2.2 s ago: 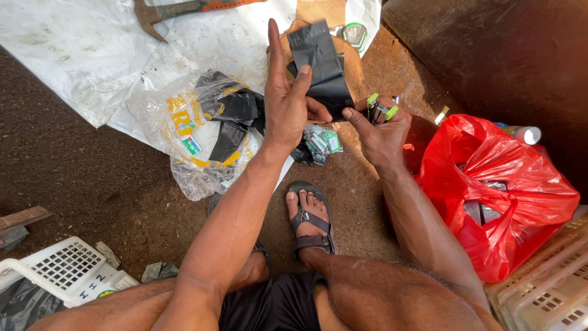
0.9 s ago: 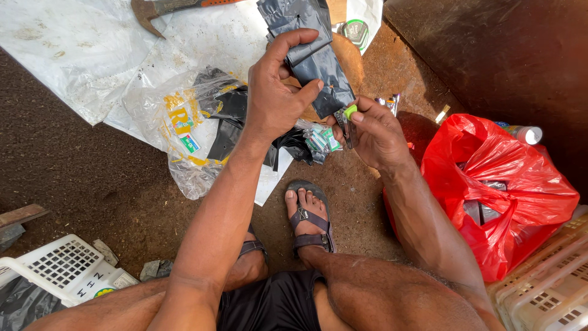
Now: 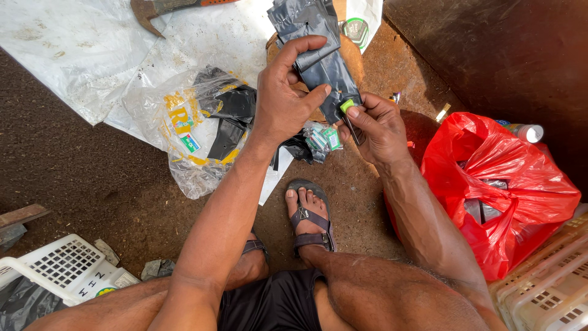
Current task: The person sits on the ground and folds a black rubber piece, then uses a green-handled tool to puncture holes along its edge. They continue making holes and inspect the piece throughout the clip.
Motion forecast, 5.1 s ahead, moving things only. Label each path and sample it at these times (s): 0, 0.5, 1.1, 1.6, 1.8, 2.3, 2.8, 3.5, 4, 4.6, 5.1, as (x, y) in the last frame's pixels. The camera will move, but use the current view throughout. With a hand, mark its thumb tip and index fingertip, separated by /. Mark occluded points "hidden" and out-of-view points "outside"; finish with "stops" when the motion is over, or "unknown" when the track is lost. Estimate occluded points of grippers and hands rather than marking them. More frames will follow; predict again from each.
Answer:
stack of black plastic bags: (314, 55) (307, 55) (323, 58) (317, 59) (313, 57) (286, 48) (283, 52) (280, 53) (282, 55) (287, 56) (286, 46)
green-tipped metal stapler: (349, 118) (360, 106) (370, 132) (357, 149) stops
orange-tipped metal stapler: hidden (375, 153) (375, 153) (400, 122) (402, 123) (359, 109) (350, 120) (352, 128) (334, 126) (348, 111) (342, 112)
left hand: (327, 87)/(322, 42) (319, 79)/(309, 34) (333, 88)/(326, 44) (329, 87)/(321, 44) (325, 85)/(316, 42) (300, 73)/(282, 31) (297, 75)/(278, 33) (294, 75)/(276, 33) (298, 80)/(280, 38) (300, 78)/(283, 37) (303, 75)/(288, 30)
right hand: (351, 110)/(342, 104) (361, 104)/(356, 98) (362, 134)/(375, 133) (385, 126)/(391, 129) (393, 122)/(396, 122) (351, 131)/(346, 105) (360, 116)/(358, 112) (365, 135)/(368, 126) (340, 134)/(338, 122) (340, 124)/(347, 121) (343, 122)/(348, 116)

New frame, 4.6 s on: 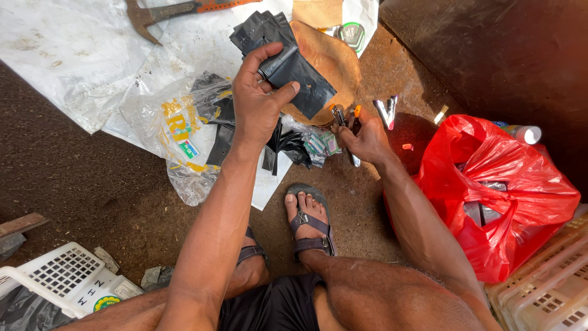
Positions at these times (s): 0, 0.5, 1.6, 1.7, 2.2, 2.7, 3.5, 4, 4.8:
stack of black plastic bags: (285, 64) (283, 55) (298, 59) (299, 59) (304, 61) (309, 66) (313, 68) stops
orange-tipped metal stapler: (345, 117) (339, 118) (336, 124) (337, 123) (340, 126) (340, 129) (345, 123) (354, 122) (355, 116)
left hand: (298, 85)/(281, 46) (301, 83)/(286, 40) (314, 93)/(304, 45) (315, 92)/(304, 45) (318, 94)/(309, 46) (319, 98)/(312, 50) (324, 103)/(317, 53) stops
right hand: (338, 128)/(345, 125) (341, 127)/(345, 121) (342, 134)/(341, 97) (343, 130)/(332, 106) (347, 134)/(335, 115) (347, 138)/(335, 111) (343, 124)/(339, 112) (358, 123)/(345, 111) (358, 117)/(353, 109)

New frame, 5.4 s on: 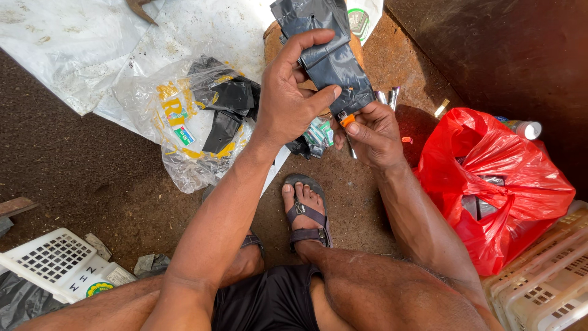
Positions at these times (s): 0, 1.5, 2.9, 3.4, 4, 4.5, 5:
orange-tipped metal stapler: (346, 122) (387, 110) (354, 115) (354, 113) (367, 112) (360, 117) (347, 120)
left hand: (338, 88)/(331, 37) (320, 65)/(327, 41) (334, 87)/(326, 31) stops
right hand: (351, 127)/(341, 109) (360, 98)/(363, 101) (359, 117)/(347, 103) (356, 113)/(348, 104) (373, 109)/(357, 100) (365, 118)/(350, 107) (353, 120)/(342, 109)

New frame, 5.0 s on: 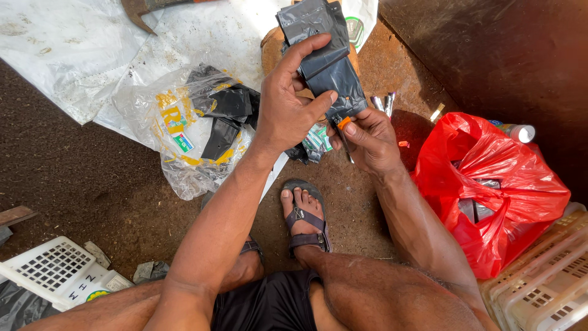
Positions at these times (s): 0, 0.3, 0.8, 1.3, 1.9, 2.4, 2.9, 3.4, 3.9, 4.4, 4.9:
stack of black plastic bags: (323, 63) (326, 60) (325, 58) (326, 73) (314, 63) (308, 55) (312, 56) (315, 57) (314, 58) (315, 55) (321, 57)
orange-tipped metal stapler: (344, 127) (345, 123) (394, 119) (381, 115) (371, 112) (344, 123) (343, 118) (347, 120) (354, 114) (347, 126) (338, 125)
left hand: (333, 94)/(326, 39) (335, 96)/(328, 41) (327, 99)/(333, 56) (310, 67)/(302, 32) (327, 93)/(319, 41) (320, 85)/(311, 35) (324, 86)/(318, 37) (327, 90)/(321, 40) (327, 90)/(320, 39) (329, 87)/(319, 39) (332, 90)/(326, 43)
right hand: (349, 127)/(339, 116) (347, 124)/(338, 115) (366, 120)/(366, 98) (345, 111)/(353, 112) (355, 118)/(350, 117) (349, 123)/(333, 114) (349, 117)/(337, 111) (351, 119)/(340, 114) (362, 112)/(349, 105) (353, 124)/(339, 118) (345, 123)/(336, 121)

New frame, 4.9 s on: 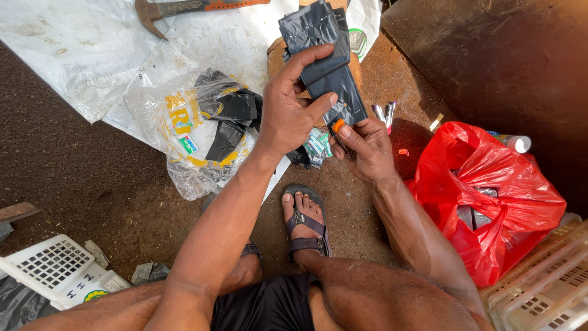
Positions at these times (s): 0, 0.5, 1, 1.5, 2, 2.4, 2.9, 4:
stack of black plastic bags: (323, 64) (327, 76) (324, 77) (322, 72) (311, 57) (317, 59) stops
orange-tipped metal stapler: (339, 130) (401, 117) (380, 127) (389, 118) (345, 126) (348, 120) stops
left hand: (334, 96)/(328, 51) (336, 96)/(337, 71) (320, 74)/(330, 53) (332, 99)/(324, 49) (324, 90)/(315, 35) (329, 96)/(323, 42) (332, 99)/(326, 45) (329, 96)/(321, 44)
right hand: (346, 128)/(337, 126) (367, 124)/(369, 100) (350, 116)/(354, 116) (354, 121)/(358, 115) (355, 124)/(338, 116) (352, 118)/(340, 111) (353, 120)/(344, 116) (362, 121)/(344, 111)

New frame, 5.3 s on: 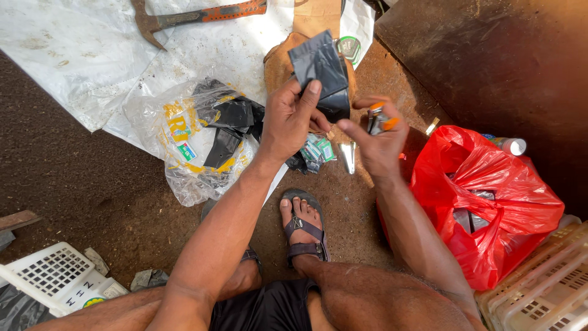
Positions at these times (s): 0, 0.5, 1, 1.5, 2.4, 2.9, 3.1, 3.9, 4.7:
stack of black plastic bags: (322, 75) (315, 76) (304, 68) (312, 70) stops
orange-tipped metal stapler: (380, 119) (378, 127) (356, 129) (343, 130) (344, 128) (348, 127) (353, 125) (348, 132) (339, 138)
left hand: (318, 84)/(327, 72) (313, 81)/(323, 68) (320, 98)/(305, 45) (324, 104)/(314, 52) (329, 105)/(321, 55) (327, 107)/(317, 55) stops
right hand: (344, 120)/(357, 107) (351, 116)/(354, 120) (365, 123)/(346, 118) (350, 129)/(334, 116) (349, 128)/(341, 121) (353, 128)/(342, 120) (359, 123)/(346, 115) (354, 132)/(341, 122) (346, 140)/(331, 123)

